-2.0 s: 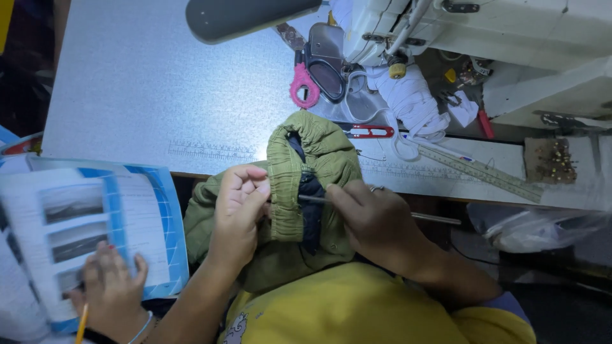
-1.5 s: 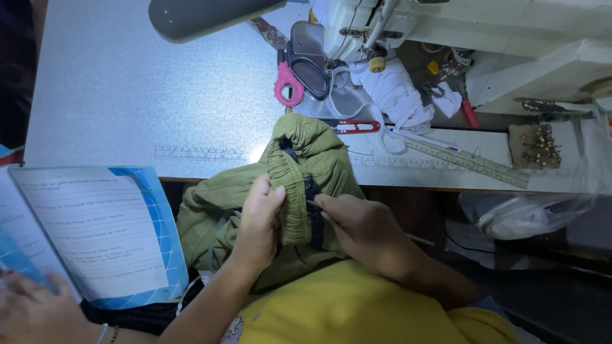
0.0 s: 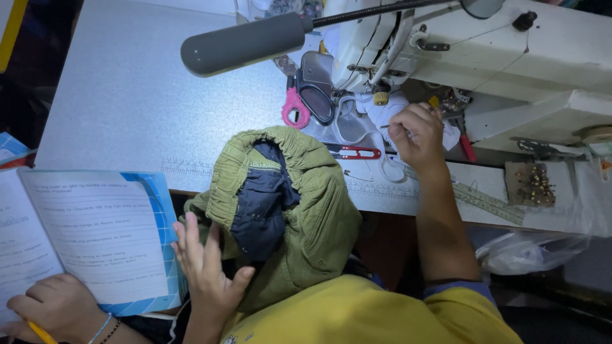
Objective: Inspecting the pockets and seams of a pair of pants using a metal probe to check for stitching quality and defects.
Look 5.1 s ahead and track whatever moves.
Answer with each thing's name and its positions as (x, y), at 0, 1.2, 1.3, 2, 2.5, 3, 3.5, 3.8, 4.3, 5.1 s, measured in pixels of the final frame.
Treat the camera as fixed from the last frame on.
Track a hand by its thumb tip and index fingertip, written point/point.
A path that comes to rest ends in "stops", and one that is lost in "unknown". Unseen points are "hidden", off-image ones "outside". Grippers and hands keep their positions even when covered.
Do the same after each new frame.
olive green pants: (282, 218) (279, 224) (274, 222) (257, 202) (259, 200) (260, 197) (260, 199) (261, 198) (258, 207) (256, 210)
long thin metal probe: (421, 120) (427, 136) stops
left hand: (248, 267)/(215, 222) (224, 184)/(218, 166) (215, 169)/(230, 152) (191, 145)/(168, 110) (243, 123)/(204, 89) (248, 115)/(210, 82) (246, 136)/(219, 88) (246, 138)/(225, 88) (250, 147)/(256, 148) (250, 154)/(260, 136)
right hand: (392, 126)/(391, 129) (302, 177)/(296, 139) (271, 164)/(259, 104) (259, 126)/(253, 122) (248, 134)/(248, 107) (265, 121)/(259, 117) (265, 119)/(261, 123) (267, 123)/(261, 123) (267, 128)/(262, 124) (262, 134)/(270, 121)

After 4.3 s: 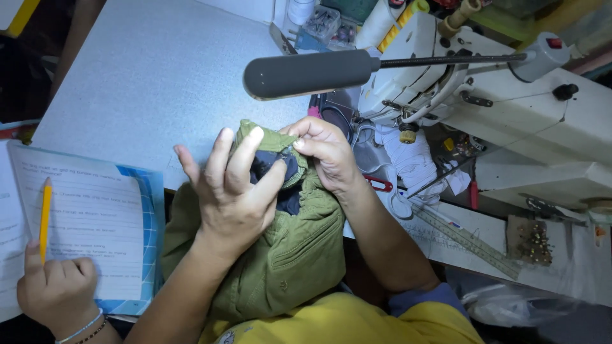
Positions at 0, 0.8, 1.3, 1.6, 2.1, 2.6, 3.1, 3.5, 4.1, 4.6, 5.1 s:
olive green pants: (273, 225) (270, 226) (271, 229) (270, 231) (268, 234) (273, 244) (270, 242) (269, 241) (268, 245) (268, 251) (263, 255)
left hand: (277, 163)/(283, 165) (273, 168)/(286, 151) (277, 178)/(291, 160) (278, 162)/(268, 173) (267, 168)/(261, 171) (272, 157)/(264, 167) (272, 173)/(265, 164) (272, 163)/(261, 162) (251, 167)/(251, 175) (242, 185)/(244, 195) (245, 186)/(243, 198)
right hand: (293, 145)/(289, 139) (289, 150)/(298, 138) (290, 148)/(298, 145) (292, 146)/(288, 147) (285, 151)/(284, 157) (285, 155)/(282, 157) (282, 150)/(278, 154) (274, 155)/(276, 159) (279, 173)/(268, 155) (276, 178)/(265, 189) (274, 185)/(261, 195)

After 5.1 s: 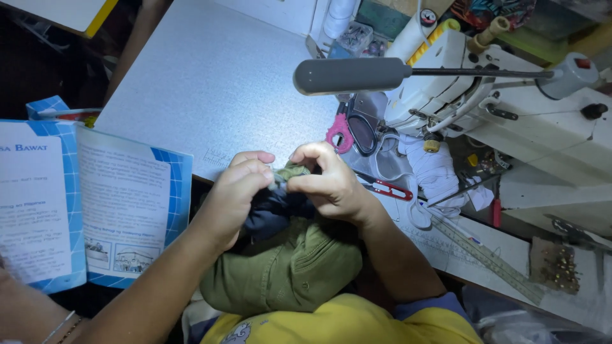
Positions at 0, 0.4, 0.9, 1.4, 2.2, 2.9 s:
olive green pants: (281, 243) (282, 240) (282, 240) (281, 234) (295, 232) (292, 246)
left hand: (270, 178)/(267, 188) (282, 182)/(272, 181) (274, 172)/(269, 178) (277, 166)/(270, 172) (273, 170)/(278, 174) (290, 193)/(289, 198)
right hand: (297, 178)/(284, 187) (303, 172)/(297, 183) (300, 169)/(290, 176) (295, 190)/(288, 178) (300, 199)/(300, 195) (295, 188)/(286, 177)

